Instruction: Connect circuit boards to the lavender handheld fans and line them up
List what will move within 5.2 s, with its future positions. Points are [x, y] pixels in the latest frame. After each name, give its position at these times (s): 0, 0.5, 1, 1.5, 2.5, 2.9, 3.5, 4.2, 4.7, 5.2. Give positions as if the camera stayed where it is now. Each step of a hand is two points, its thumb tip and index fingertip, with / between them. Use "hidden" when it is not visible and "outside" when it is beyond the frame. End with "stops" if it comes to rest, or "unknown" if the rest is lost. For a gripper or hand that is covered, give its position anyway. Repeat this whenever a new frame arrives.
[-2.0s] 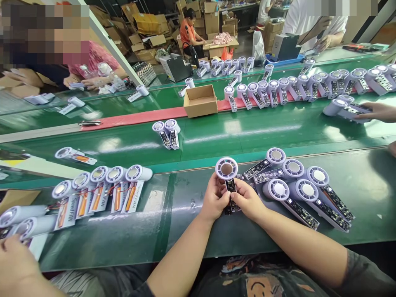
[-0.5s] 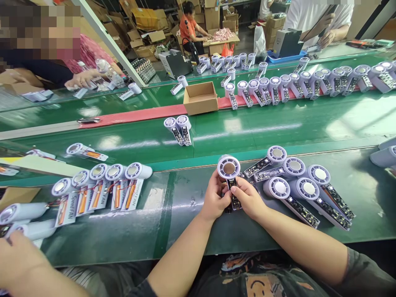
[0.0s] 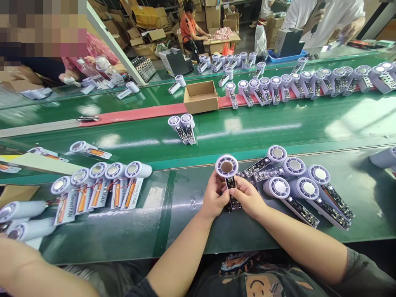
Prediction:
lavender fan with circuit board: [229, 178] [228, 177] [230, 177] [231, 178] [231, 178] [231, 179] [221, 178] [207, 170] [210, 169] [210, 168]
lavender fan with circuit board: [289, 199] [289, 199] [289, 199] [289, 199] [289, 199] [289, 199] [289, 199] [286, 198] [328, 194] [338, 183]
left hand: [233, 187]/[225, 167] [231, 186]/[224, 167] [232, 188]/[223, 166] [234, 188]/[225, 166] [235, 188]/[225, 166] [234, 188]/[225, 166] [224, 187]/[223, 170] [206, 178]/[206, 165] [210, 176]/[209, 163] [211, 175]/[211, 164]
right hand: [228, 189]/[223, 184] [228, 188]/[222, 183] [230, 188]/[225, 183] [230, 185]/[227, 186] [229, 186]/[225, 185] [229, 185]/[225, 185] [230, 188]/[224, 191] [283, 204]/[278, 186] [323, 195]/[329, 175] [265, 192]/[267, 172]

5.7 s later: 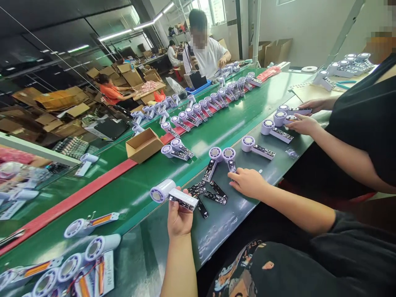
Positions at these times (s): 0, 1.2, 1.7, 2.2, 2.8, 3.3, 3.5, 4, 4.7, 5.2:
lavender fan with circuit board: [231, 163] [237, 162] [236, 162] [236, 162] [236, 162] [236, 162] [236, 162] [236, 162] [239, 145] [240, 150]
right hand: [231, 182]/[230, 177] [242, 176]/[239, 169] [230, 182]/[225, 166] [241, 175]/[238, 163] [234, 181]/[229, 165] [245, 171]/[245, 159] [239, 169]/[242, 158] [237, 166]/[240, 164] [237, 153]/[236, 147] [241, 156]/[235, 152]

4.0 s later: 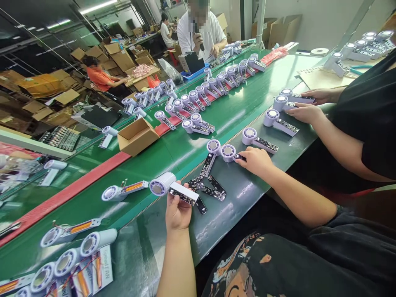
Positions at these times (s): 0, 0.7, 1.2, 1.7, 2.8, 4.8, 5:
lavender fan with circuit board: [172, 188] [174, 192] [174, 192] [172, 190] [172, 190] [235, 155] [228, 157]
lavender fan with circuit board: [236, 156] [240, 138] [240, 144] [245, 149] [245, 145] [257, 133] hidden
lavender fan with circuit board: [210, 156] [210, 156] [210, 156] [210, 156] [210, 156] [255, 144] [249, 143]
lavender fan with orange battery: [96, 257] [96, 257] [96, 257] [96, 257] [96, 257] [96, 257] [109, 226]
left hand: [177, 193]/[173, 185] [179, 193]/[174, 185] [176, 193]/[172, 185] [175, 194]/[171, 187] [177, 194]/[172, 185] [229, 180]/[217, 158] [147, 220]/[140, 210]
right hand: [237, 160]/[240, 158] [237, 148]/[237, 140] [242, 150]/[235, 146] [249, 157]/[246, 151] [227, 162]/[227, 141] [249, 163]/[238, 152] [243, 170]/[234, 162]

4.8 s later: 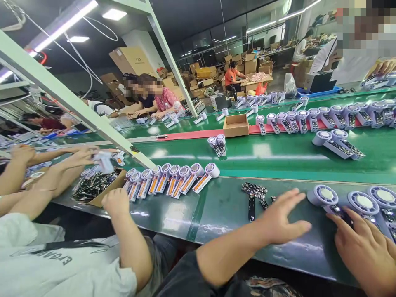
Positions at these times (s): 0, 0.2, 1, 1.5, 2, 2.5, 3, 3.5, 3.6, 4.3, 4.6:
lavender fan with orange battery: [207, 177] [206, 174] [236, 199] [238, 200] [254, 203] [256, 197] stops
lavender fan with orange battery: [192, 177] [192, 177] [192, 177] [200, 180] [240, 200] [241, 193] stops
lavender fan with orange battery: [181, 180] [181, 180] [180, 177] [189, 183] [226, 198] stops
lavender fan with orange battery: [173, 178] [173, 178] [169, 176] [181, 178] [222, 184] stops
lavender fan with orange battery: [163, 177] [163, 177] [163, 177] [163, 177] [163, 177] [165, 174] [209, 188] [216, 187] [212, 185] [210, 183] [210, 183]
lavender fan with orange battery: [154, 179] [154, 179] [154, 179] [154, 179] [154, 179] [155, 176] [198, 189] [205, 188] [202, 185] stops
lavender fan with orange battery: [144, 182] [144, 182] [144, 182] [144, 182] [144, 182] [145, 179] [185, 191] [194, 190] [190, 189] stops
left hand: [312, 228]/[304, 194] [217, 188]/[217, 178] [192, 184]/[179, 178] [201, 190]/[188, 177] [215, 197]/[209, 184] [165, 184]/[154, 179] [209, 202]/[194, 196] [226, 206]/[210, 188] [222, 202]/[209, 186] [251, 233]/[256, 227] [240, 206]/[238, 197]
right hand: [336, 230]/[331, 206] [321, 229]/[316, 211] [242, 214]/[240, 203] [242, 211]/[240, 202] [240, 222]/[234, 207] [241, 217]/[237, 207] [238, 217]/[237, 208] [230, 219]/[231, 200] [227, 216]/[227, 199] [282, 228]/[278, 215] [299, 223]/[289, 211]

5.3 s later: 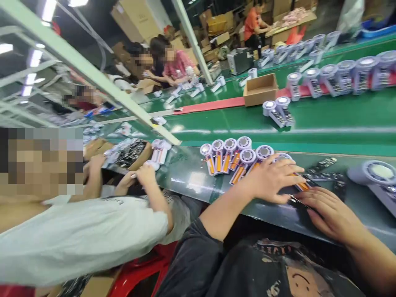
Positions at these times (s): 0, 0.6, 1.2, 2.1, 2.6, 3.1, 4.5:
lavender fan with orange battery: [291, 172] [293, 203] [307, 207] [305, 212] [309, 218] [287, 216] [282, 215]
black circuit board: [312, 185] [312, 185] [312, 185] [312, 185] [296, 176] [264, 216] [258, 211]
left hand: [286, 195]/[301, 182] [272, 197]/[277, 187] [278, 237]/[279, 230] [289, 179]/[296, 178] [279, 172]/[283, 176] [278, 224]/[272, 221] [258, 216]/[260, 211]
right hand: [304, 207]/[292, 205] [344, 218]/[331, 216] [301, 228]/[298, 230] [296, 215]/[292, 215] [297, 213]/[292, 212] [279, 217]/[280, 219] [273, 215]/[269, 217]

